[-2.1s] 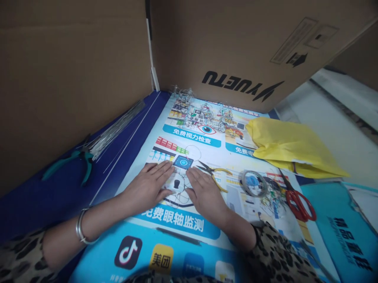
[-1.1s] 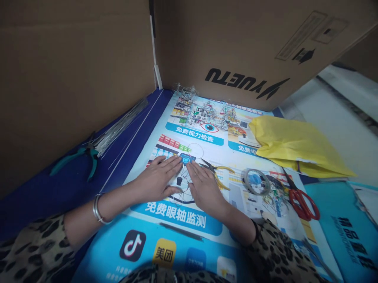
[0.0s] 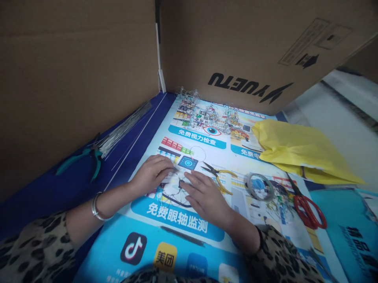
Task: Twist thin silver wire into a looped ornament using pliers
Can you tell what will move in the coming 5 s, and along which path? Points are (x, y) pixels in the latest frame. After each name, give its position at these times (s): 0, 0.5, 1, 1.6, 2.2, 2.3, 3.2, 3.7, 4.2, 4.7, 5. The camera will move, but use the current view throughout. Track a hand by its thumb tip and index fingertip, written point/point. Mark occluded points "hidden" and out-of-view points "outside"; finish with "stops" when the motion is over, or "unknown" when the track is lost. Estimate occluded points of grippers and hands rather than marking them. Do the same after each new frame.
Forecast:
left hand: (170, 169)/(175, 169) (166, 169)/(172, 168) (168, 170)/(175, 170) (163, 166)/(168, 160) (167, 186)/(171, 172) (167, 185)/(171, 171) (161, 174)/(170, 166) (164, 193)/(173, 179) (164, 191)/(172, 177) (164, 189)/(172, 176) (167, 191)/(175, 173)
right hand: (189, 197)/(181, 185) (186, 199)/(179, 191) (187, 198)/(180, 191) (189, 190)/(180, 183) (178, 172)/(175, 171) (181, 172)/(179, 173) (186, 179)/(185, 175) (188, 184)/(180, 172) (188, 184)/(186, 175) (188, 185)/(185, 176) (190, 190)/(183, 176)

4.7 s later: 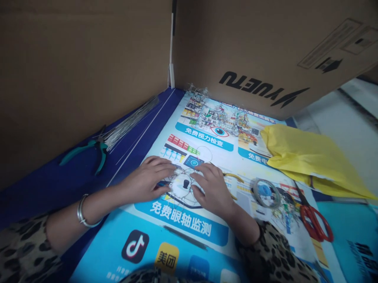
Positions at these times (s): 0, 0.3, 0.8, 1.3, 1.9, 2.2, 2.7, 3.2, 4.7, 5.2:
left hand: (170, 188)/(178, 175) (173, 191)/(182, 173) (177, 212)/(183, 178) (173, 208)/(184, 177) (174, 221)/(185, 211) (175, 221)/(184, 217) (167, 193)/(176, 190) (181, 188)/(182, 188) (184, 181)/(187, 183) unknown
right hand: (194, 185)/(190, 176) (196, 191)/(189, 176) (185, 203)/(189, 178) (187, 204)/(190, 180) (193, 216)/(190, 201) (194, 215)/(190, 203) (194, 215)/(188, 205) (192, 212)/(186, 204) (194, 212)/(188, 204) (195, 213)/(188, 205)

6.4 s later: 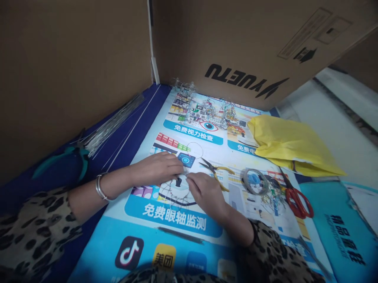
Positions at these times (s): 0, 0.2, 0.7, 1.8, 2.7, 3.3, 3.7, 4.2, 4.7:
looped silver wire ornament: (180, 186) (180, 186) (181, 187) (185, 188) (182, 185) (180, 185) (180, 185) (184, 184) (189, 187)
left hand: (177, 177)/(183, 173) (178, 176)/(183, 172) (175, 173)/(182, 167) (178, 201)/(187, 175) (167, 197)/(176, 195) (169, 204)/(170, 203) (171, 205)/(172, 201) (171, 196)/(173, 189) (183, 197)/(191, 187)
right hand: (189, 181)/(186, 178) (194, 175)/(191, 167) (196, 176)/(191, 169) (198, 188)/(195, 186) (191, 210)/(186, 192) (189, 205)/(189, 187) (185, 206)/(189, 186) (203, 199)/(195, 190) (203, 191)/(197, 187)

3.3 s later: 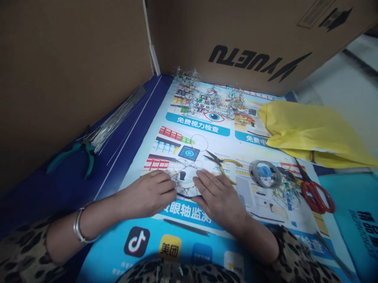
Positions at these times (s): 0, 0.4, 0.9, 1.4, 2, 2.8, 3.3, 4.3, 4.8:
looped silver wire ornament: (184, 178) (184, 179) (187, 177) (194, 180) (194, 181) (193, 180) (190, 181) (190, 180) (186, 179)
left hand: (173, 197)/(174, 196) (175, 198)/(176, 194) (175, 189)/(176, 183) (187, 191)/(195, 180) (187, 191)/(195, 178) (178, 179)/(186, 167) (180, 183)/(186, 165) (181, 186)/(188, 163) (164, 173)/(174, 168)
right hand: (194, 198)/(193, 180) (190, 199)/(193, 179) (208, 193)/(199, 184) (208, 184)/(202, 180) (204, 189)/(203, 192) (205, 187)/(201, 176) (204, 190)/(201, 186) (200, 194)/(201, 193) (206, 194)/(200, 189)

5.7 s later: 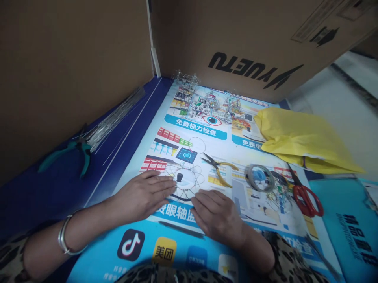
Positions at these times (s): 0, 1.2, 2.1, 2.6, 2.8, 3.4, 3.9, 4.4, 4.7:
left hand: (169, 200)/(179, 191) (167, 203)/(178, 197) (179, 214)/(180, 196) (175, 208)/(183, 196) (169, 200)/(179, 191) (174, 202)/(182, 195) (174, 201)/(181, 197) (165, 184)/(174, 178) (167, 185)/(180, 178)
right hand: (193, 210)/(191, 204) (198, 193)/(194, 179) (191, 199)/(194, 182) (196, 199)/(196, 182) (209, 191)/(206, 181) (207, 188)/(202, 182) (209, 186)/(202, 180) (203, 182)/(198, 171) (201, 182)/(194, 171)

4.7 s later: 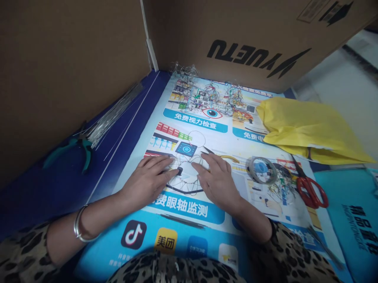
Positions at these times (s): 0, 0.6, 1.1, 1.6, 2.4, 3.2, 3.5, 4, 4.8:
left hand: (167, 178)/(180, 171) (171, 189)/(186, 183) (172, 191)/(183, 186) (175, 194)/(182, 167) (167, 174)/(171, 142) (212, 192)/(217, 168) (144, 149)/(146, 129) (187, 187)/(188, 166) (180, 175)/(183, 152)
right hand: (201, 175)/(193, 164) (200, 188)/(192, 180) (198, 192)/(191, 185) (197, 184)/(195, 165) (229, 175)/(222, 162) (224, 176)/(215, 160) (223, 176)/(216, 157) (188, 182)/(189, 162) (211, 168)/(209, 153)

